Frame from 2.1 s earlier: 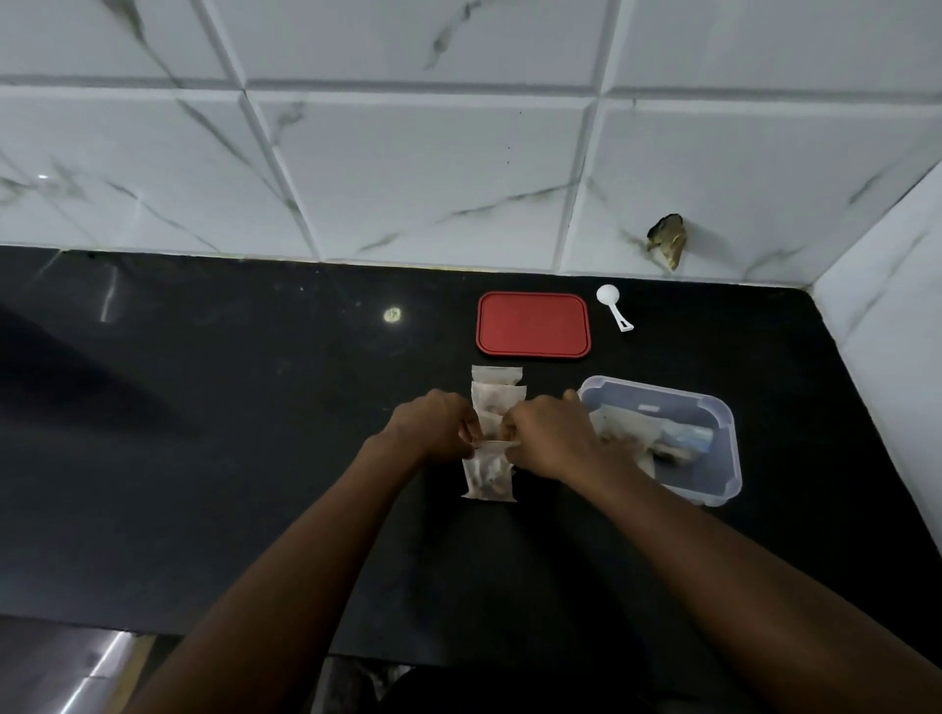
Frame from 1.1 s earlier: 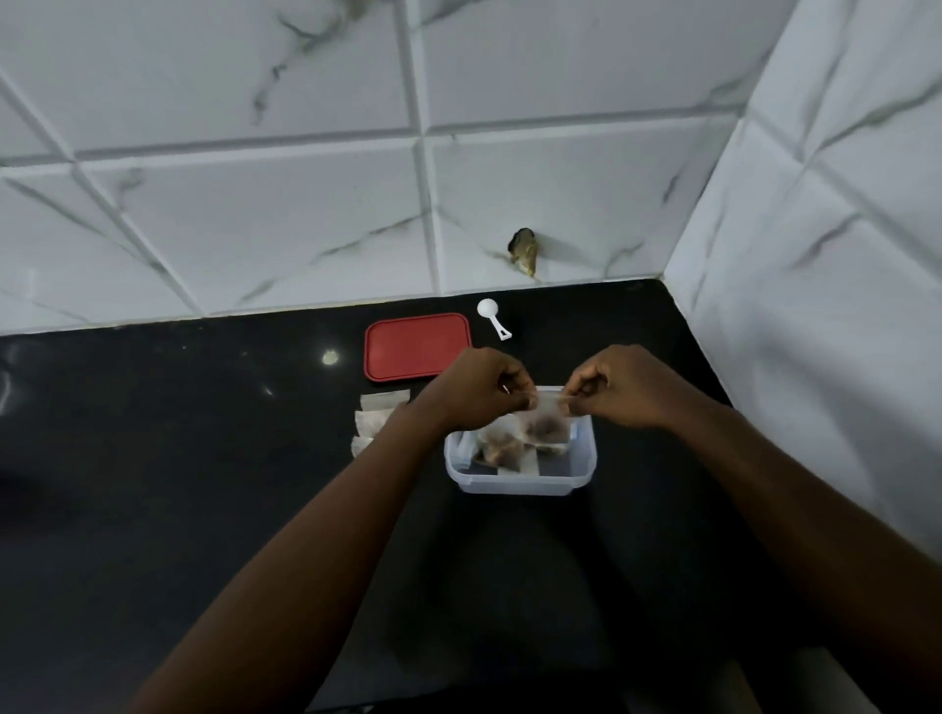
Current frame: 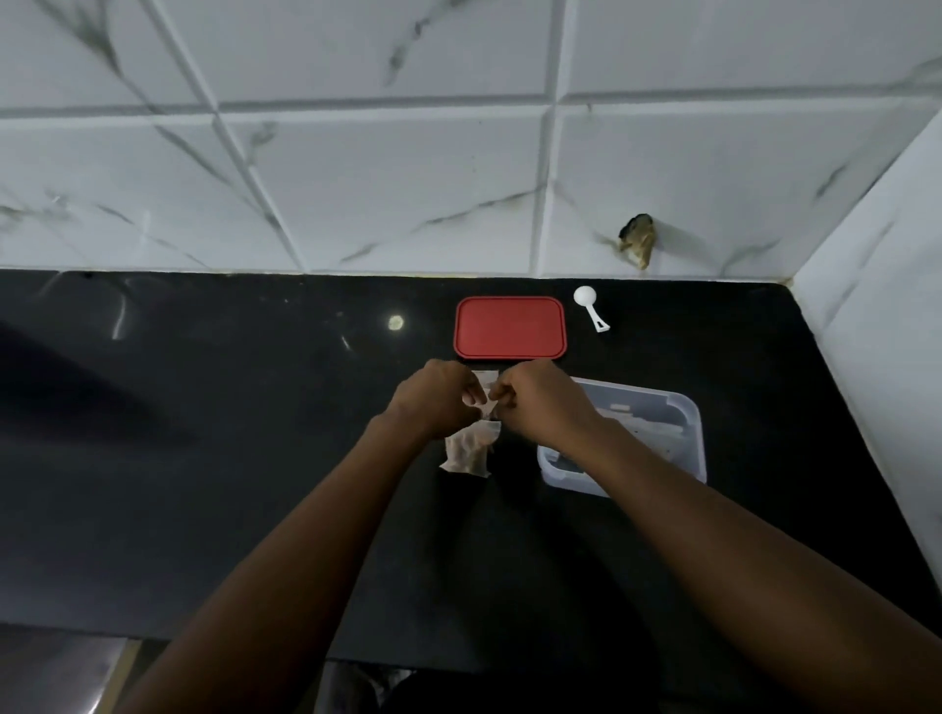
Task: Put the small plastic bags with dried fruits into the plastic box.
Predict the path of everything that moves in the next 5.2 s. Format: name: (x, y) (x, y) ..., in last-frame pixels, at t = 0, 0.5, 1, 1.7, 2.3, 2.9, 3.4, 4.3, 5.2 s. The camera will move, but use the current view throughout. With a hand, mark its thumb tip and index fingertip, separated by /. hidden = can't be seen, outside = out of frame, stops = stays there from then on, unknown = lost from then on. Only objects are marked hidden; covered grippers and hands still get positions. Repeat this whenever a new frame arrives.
small plastic bag of dried fruit: (469, 449) (468, 442) (575, 392) (587, 452) (578, 458) stops
small plastic bag of dried fruit: (487, 406) (487, 406) (487, 406) (487, 406) (487, 406) (470, 409) (586, 378) (647, 470) (647, 470)
small plastic bag of dried fruit: (486, 378) (486, 378) (486, 378) (486, 378) (486, 378) (486, 378) (486, 378) (486, 378) (474, 396)
left hand: (474, 410)/(482, 406) (455, 423)/(459, 418) (555, 375)/(557, 370) (574, 433)/(577, 422) (461, 389)/(471, 371) (456, 389)/(463, 395) (566, 356)/(566, 359) (595, 424)/(603, 419) (448, 374)/(452, 369)
right hand: (499, 411)/(492, 399) (489, 421)/(487, 418) (600, 379)/(591, 375) (607, 434)/(604, 435) (496, 386)/(492, 369) (491, 383)/(487, 385) (612, 353)/(602, 353) (632, 430)/(629, 412) (491, 377)/(496, 373)

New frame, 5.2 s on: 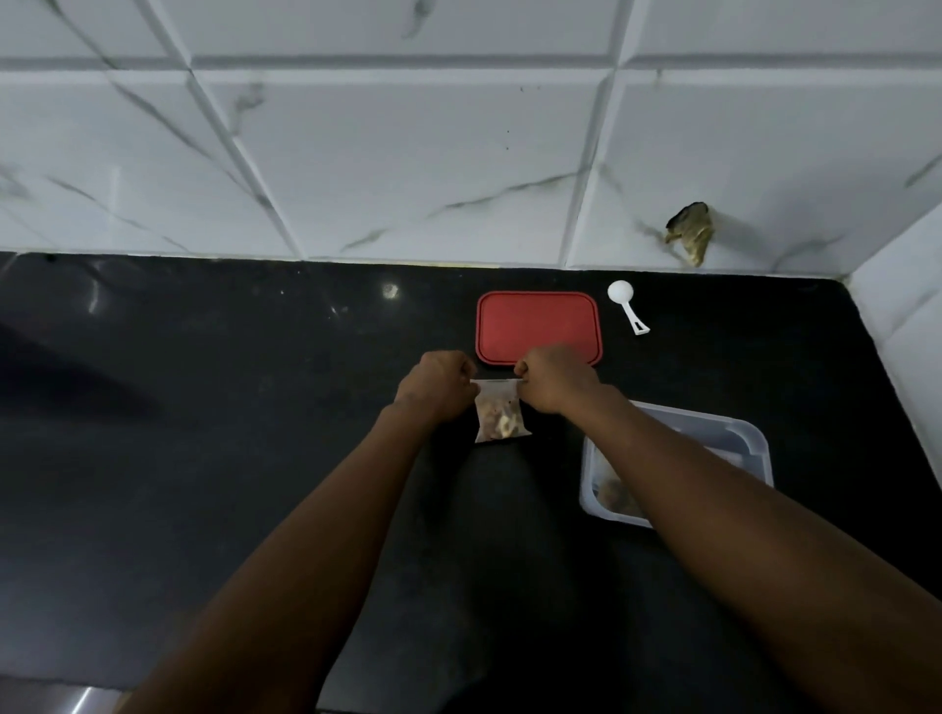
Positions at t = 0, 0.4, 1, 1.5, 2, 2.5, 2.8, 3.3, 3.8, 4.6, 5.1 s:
small plastic bag of dried fruit: (500, 411) (500, 414) (589, 375) (674, 472) (642, 490) stops
red plastic lid: (539, 327) (539, 327) (539, 327) (539, 327) (539, 327) (539, 327) (539, 327) (539, 327) (543, 328) (564, 319) (663, 333)
left hand: (472, 387)/(474, 379) (472, 384)/(481, 381) (558, 357)/(565, 363) (644, 443)/(649, 444) (620, 475)/(622, 464) (634, 489)/(618, 468) (632, 475)/(623, 461) (570, 379)/(572, 377) (520, 323)/(509, 318) (526, 307)/(510, 317) (573, 284)/(574, 320)
right hand: (521, 391)/(524, 385) (525, 394)/(517, 394) (630, 357)/(614, 365) (716, 456)/(703, 462) (668, 478)/(656, 467) (644, 493)/(644, 475) (664, 488)/(659, 477) (650, 386)/(646, 376) (599, 338)/(602, 325) (618, 310)/(632, 298) (800, 299)/(767, 335)

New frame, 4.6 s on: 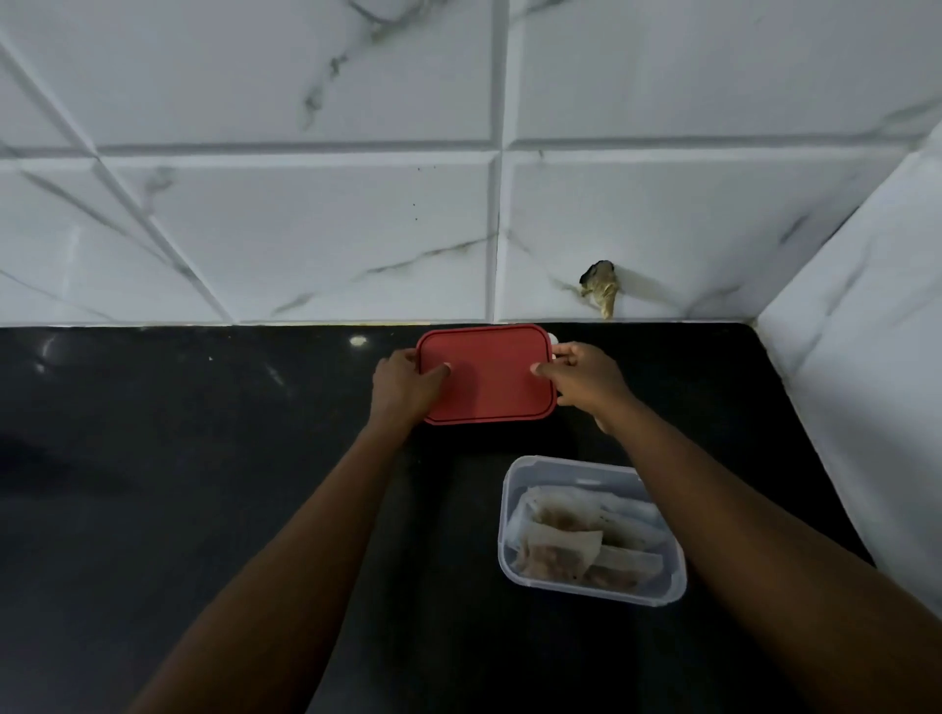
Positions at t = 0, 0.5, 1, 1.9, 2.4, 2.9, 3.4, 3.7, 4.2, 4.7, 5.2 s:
red plastic lid: (486, 374) (568, 393) (601, 496) (592, 522) (592, 522) (591, 524) (564, 514) (533, 505) (493, 429) (471, 350) (468, 334)
clear plastic box: (592, 530) (592, 530) (592, 530) (592, 530) (592, 530) (592, 530) (563, 539) (533, 529) (494, 453) (471, 374) (468, 358)
left hand: (444, 366)/(430, 376) (469, 348)/(477, 381) (510, 511)/(510, 485) (539, 513)/(515, 456) (552, 521)/(524, 452) (550, 519)/(524, 452) (513, 510)/(484, 465) (482, 498)/(452, 458) (446, 424)/(425, 394) (428, 346)/(411, 325) (427, 325)/(408, 310)
right hand: (530, 365)/(547, 352) (675, 355)/(655, 387) (683, 525)/(695, 489) (650, 520)/(685, 475) (633, 511)/(678, 461) (632, 511)/(676, 461) (612, 502)/(628, 475) (581, 490)/(598, 462) (534, 411)/(549, 390) (504, 331)/(522, 320) (499, 315)/(524, 303)

